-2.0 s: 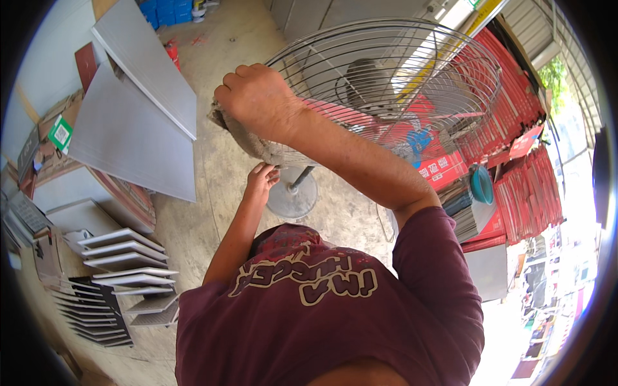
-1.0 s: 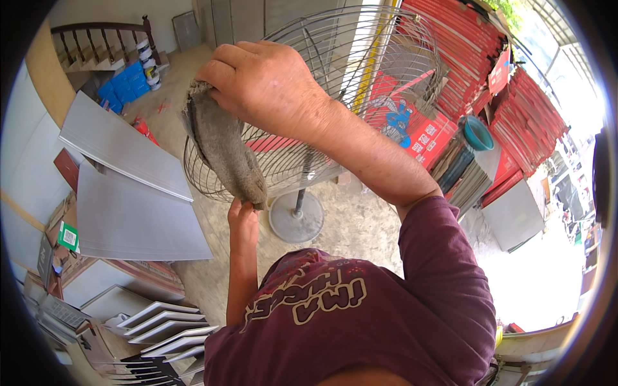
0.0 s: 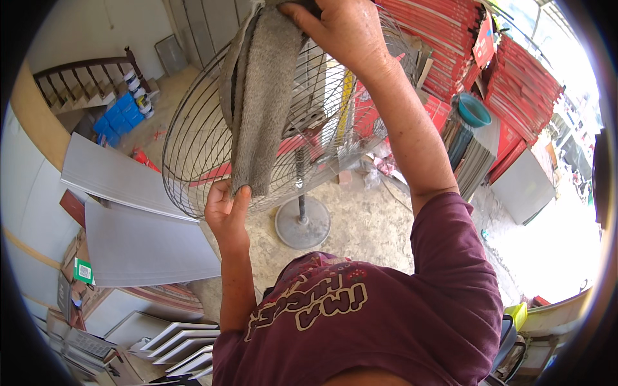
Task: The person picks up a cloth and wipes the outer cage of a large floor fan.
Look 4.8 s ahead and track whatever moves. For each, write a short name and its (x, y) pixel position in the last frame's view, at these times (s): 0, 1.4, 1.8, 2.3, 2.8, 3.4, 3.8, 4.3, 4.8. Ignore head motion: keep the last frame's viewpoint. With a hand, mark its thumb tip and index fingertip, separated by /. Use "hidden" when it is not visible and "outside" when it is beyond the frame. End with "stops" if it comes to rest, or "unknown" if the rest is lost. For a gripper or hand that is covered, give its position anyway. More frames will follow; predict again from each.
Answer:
grey-brown cloth: (259, 95) (390, 54) (408, 72) (391, 121) (364, 139) (369, 130) (369, 116) (350, 117) (315, 126)
left hand: (244, 187)/(237, 181) (382, 74)/(386, 63) (404, 75)/(411, 66) (407, 94)/(409, 94) (398, 102)/(401, 104) (410, 91)/(417, 92) (411, 77)/(414, 74) (383, 71)/(391, 63) (320, 90)/(332, 79)
right hand: (296, 4)/outside (409, 43)/(409, 41) (415, 75)/(413, 76) (378, 139)/(375, 142) (335, 162)/(328, 163) (334, 157)/(326, 155) (334, 153)/(326, 154) (324, 155)/(317, 156) (309, 164)/(303, 165)

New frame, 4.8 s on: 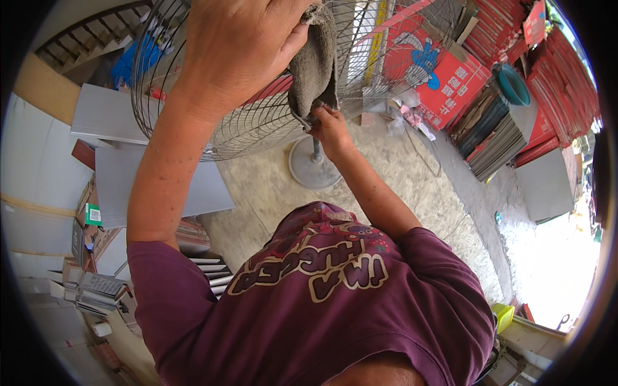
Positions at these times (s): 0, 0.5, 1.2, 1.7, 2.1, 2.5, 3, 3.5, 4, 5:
grey-brown cloth: (313, 62) (266, 95) (259, 138) (238, 153) (207, 181) (207, 168) (201, 161) (182, 138) (182, 90) outside
left hand: (300, 16)/outside (201, 97)/(199, 88) (216, 162)/(212, 160) (251, 158)/(252, 155) (256, 148)/(267, 146) (264, 152)/(266, 155) (253, 156)/(255, 157) (247, 149)/(250, 143) (240, 145)/(246, 128) (258, 83)/(235, 71)
right hand: (312, 105)/(307, 104) (311, 114)/(309, 108) (311, 110)/(312, 103) (223, 161)/(208, 154) (187, 177)/(183, 177) (179, 163)/(175, 162) (160, 154)/(156, 153) (143, 111)/(129, 112) (147, 32)/(133, 28) outside

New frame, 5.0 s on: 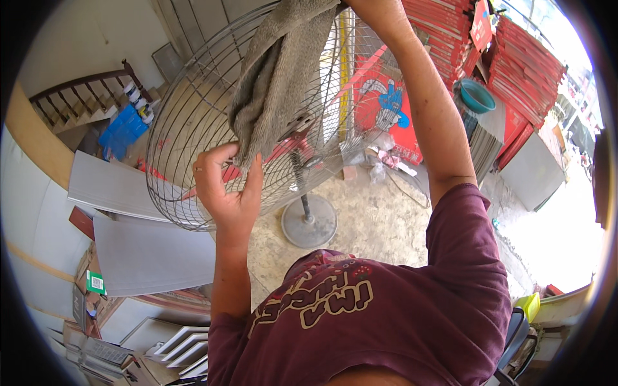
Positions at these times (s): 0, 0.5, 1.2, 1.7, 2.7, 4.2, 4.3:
grey-brown cloth: (278, 72) (347, 49) (401, 76) (392, 118) (339, 162) (268, 184) (265, 187)
left hand: (256, 157)/(238, 149) (327, 92)/(328, 75) (399, 79)/(409, 72) (391, 100)/(394, 100) (370, 119)/(370, 120) (235, 188)/(240, 180) (229, 195)/(232, 186)
right hand: outside (387, 10)/(384, 10) (409, 76)/(407, 77) (391, 127)/(387, 128) (322, 179)/(319, 181) (291, 195)/(290, 192) (290, 196)/(290, 193)

